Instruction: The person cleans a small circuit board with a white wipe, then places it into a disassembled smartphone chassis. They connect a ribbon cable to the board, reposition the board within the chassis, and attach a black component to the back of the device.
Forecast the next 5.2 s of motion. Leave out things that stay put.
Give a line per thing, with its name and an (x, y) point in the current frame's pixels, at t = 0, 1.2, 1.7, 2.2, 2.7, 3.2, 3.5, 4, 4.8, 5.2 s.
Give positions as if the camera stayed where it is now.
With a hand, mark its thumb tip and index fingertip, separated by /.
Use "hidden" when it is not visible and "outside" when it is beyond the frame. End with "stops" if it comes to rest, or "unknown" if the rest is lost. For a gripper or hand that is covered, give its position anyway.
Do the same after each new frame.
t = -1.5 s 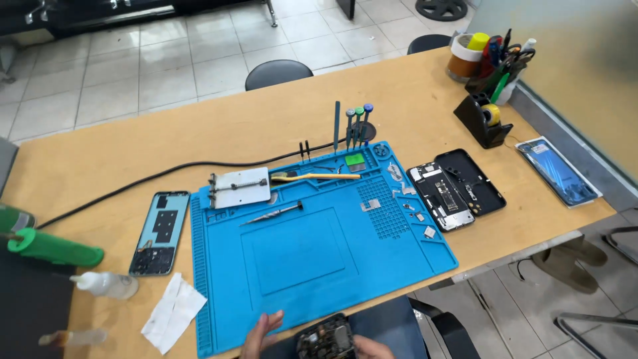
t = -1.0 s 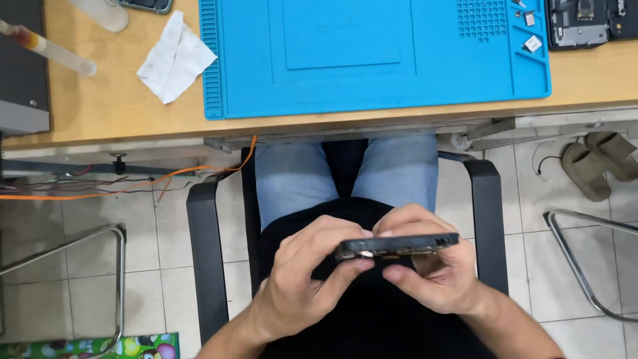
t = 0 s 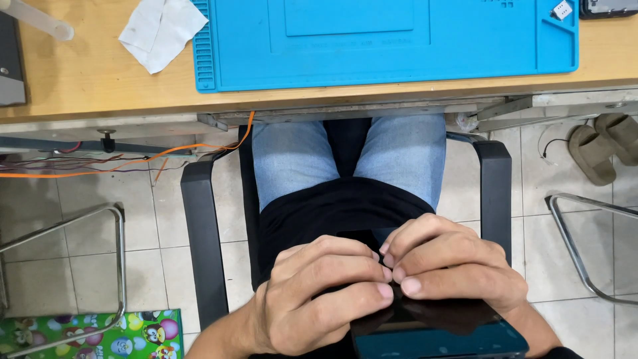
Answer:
open black smartphone chassis: (429, 314) (397, 319) (401, 326) (403, 321) (390, 283) (392, 309) (388, 314) (384, 315) (400, 306) (403, 284)
left hand: (374, 296)/(385, 286) (386, 313)/(375, 294) (390, 319)/(390, 301) (383, 317)/(372, 287) (361, 279)/(332, 273) (344, 327)/(352, 329) (344, 346)/(359, 337) (346, 345)/(358, 342) (354, 310)/(364, 305) (356, 284)/(367, 280)
right hand: (421, 294)/(402, 286) (389, 296)/(377, 278) (393, 301)/(386, 294) (390, 301)/(381, 284) (374, 279)/(370, 260) (397, 321)/(370, 293) (401, 334)/(376, 302) (413, 343)/(377, 310) (409, 314)/(376, 282) (371, 292)/(378, 264)

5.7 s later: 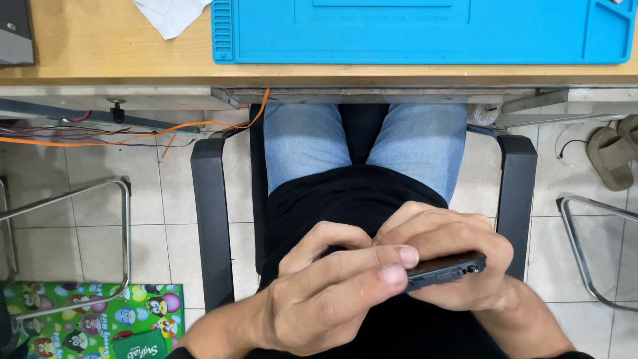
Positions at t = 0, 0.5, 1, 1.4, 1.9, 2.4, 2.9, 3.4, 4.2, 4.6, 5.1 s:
open black smartphone chassis: (431, 272) (385, 245) (392, 246) (407, 250) (380, 246) (389, 246) (379, 236) (373, 220) (381, 192) (390, 192) (394, 135)
left hand: (380, 270)/(393, 268) (362, 245)/(356, 190) (367, 254)/(361, 212) (369, 258)/(377, 236) (357, 250)/(340, 207) (355, 254)/(350, 224) (359, 239)/(343, 186) (344, 219)/(341, 188) (365, 206)/(359, 168) (376, 203)/(376, 170) (374, 136)/(371, 106)
right hand: (388, 280)/(399, 254) (404, 274)/(398, 232) (399, 259)/(404, 224) (398, 254)/(397, 235) (421, 249)/(419, 209) (421, 244)/(415, 219) (419, 230)/(418, 191) (409, 221)/(413, 192) (392, 191)/(388, 158) (392, 178)/(396, 176) (394, 118)/(399, 120)

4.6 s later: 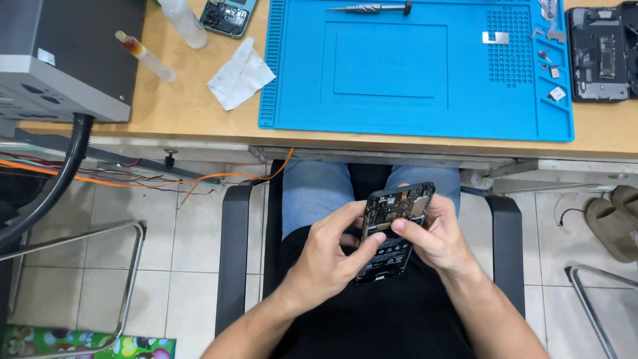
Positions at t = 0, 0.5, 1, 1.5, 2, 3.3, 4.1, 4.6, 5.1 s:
open black smartphone chassis: (392, 232) (394, 188) (420, 78) (389, 73) (406, 81) stops
black board cover with orange ribbon cable: (224, 17) (224, 17) (224, 17) (224, 17) (229, 12) (323, 65) (319, 67) (319, 48) (369, 60)
teal phone back cover: (229, 12) (229, 12) (229, 12) (229, 12) outside outside stops
left hand: (381, 237)/(380, 211) (379, 185)/(377, 165) (202, 20)/outside (191, 16)/outside (262, 26)/outside (314, 51)/(309, 39) (326, 87)/(320, 50) (322, 58)/(322, 42) (367, 57)/(367, 51)
right hand: (394, 221)/(397, 219) (394, 175)/(398, 176) (399, 71)/(382, 44) (370, 93)/(367, 49) (438, 92)/(451, 32) (375, 115)/(372, 61) (371, 121)/(368, 63) (383, 107)/(389, 55) (390, 76)/(394, 66)

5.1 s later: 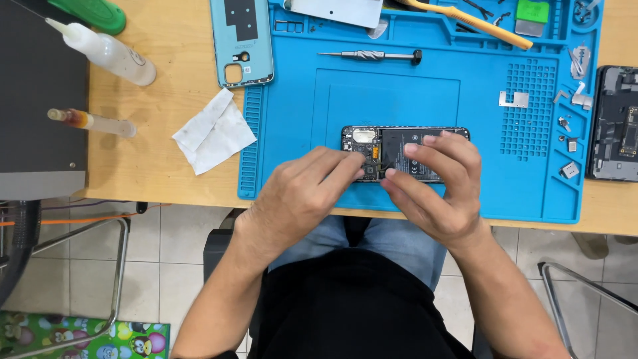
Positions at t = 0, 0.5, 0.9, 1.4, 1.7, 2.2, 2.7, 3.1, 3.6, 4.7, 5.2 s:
black board cover with orange ribbon cable: (361, 168) (358, 169) (363, 147) (372, 134) (369, 153) (365, 150) (361, 151) stops
left hand: (359, 166)/(358, 160) (353, 158)/(355, 156) (357, 164)/(361, 160) (364, 168)/(368, 164) (351, 199)/(350, 191) (352, 194)/(362, 181) (345, 190)/(366, 177) (344, 191)/(365, 180) (345, 194)/(364, 183) (362, 190)/(362, 188) (360, 197)/(364, 186)
right hand: (383, 179)/(390, 173) (384, 180)/(396, 172) (396, 180)/(388, 123) (392, 138)/(383, 101) (393, 140)/(379, 116) (384, 135)/(368, 121) (377, 134)/(361, 123) (375, 133)/(358, 125) (374, 134)/(355, 127) stops

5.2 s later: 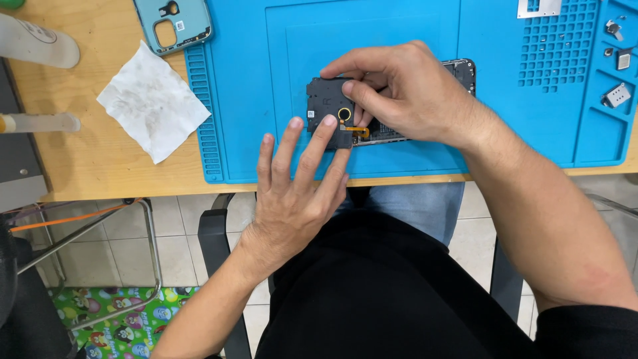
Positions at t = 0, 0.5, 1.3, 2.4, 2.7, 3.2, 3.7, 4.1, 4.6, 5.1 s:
black board cover with orange ribbon cable: (331, 113) (332, 113) (334, 112) (337, 108) (350, 104) (357, 93) (356, 98) stops
left hand: (341, 165)/(345, 151) (339, 168)/(347, 149) (340, 171)/(349, 146) (348, 171)/(342, 142) (353, 173)/(327, 133) (345, 133)/(323, 106) (335, 126)/(317, 119) (331, 150)/(338, 143) (332, 151)/(346, 146) (346, 144)/(349, 147)
right hand: (346, 86)/(322, 79) (351, 87)/(324, 80) (352, 86)/(325, 77) (357, 136)/(371, 138) (363, 135)/(376, 144) (362, 133)/(390, 147) (363, 132)/(389, 149) (366, 130)/(388, 144) (365, 132)/(380, 145) (363, 135)/(386, 148)

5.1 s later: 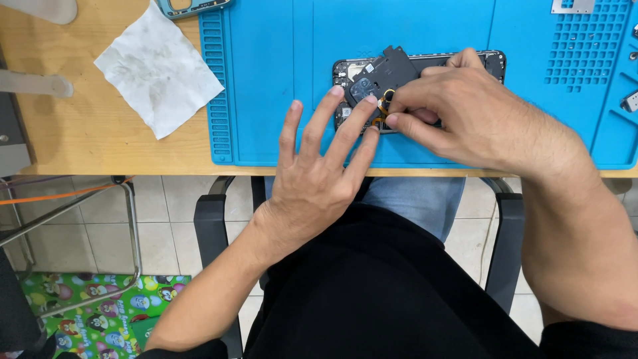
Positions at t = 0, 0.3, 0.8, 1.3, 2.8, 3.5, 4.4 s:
black board cover with orange ribbon cable: (381, 82) (379, 82) (380, 84) (387, 85) (360, 96) (363, 93) (363, 99)
left hand: (370, 130)/(372, 134) (361, 133)/(372, 132) (362, 133)/(369, 129) (342, 127)/(359, 91) (357, 131)/(360, 84) (362, 123)/(371, 83) (373, 139)/(370, 94)
right hand: (387, 122)/(407, 137) (397, 94)/(403, 94) (421, 70)/(422, 80) (420, 73)/(427, 46) (433, 81)/(425, 79) (391, 147)/(373, 133) (425, 125)/(413, 102)

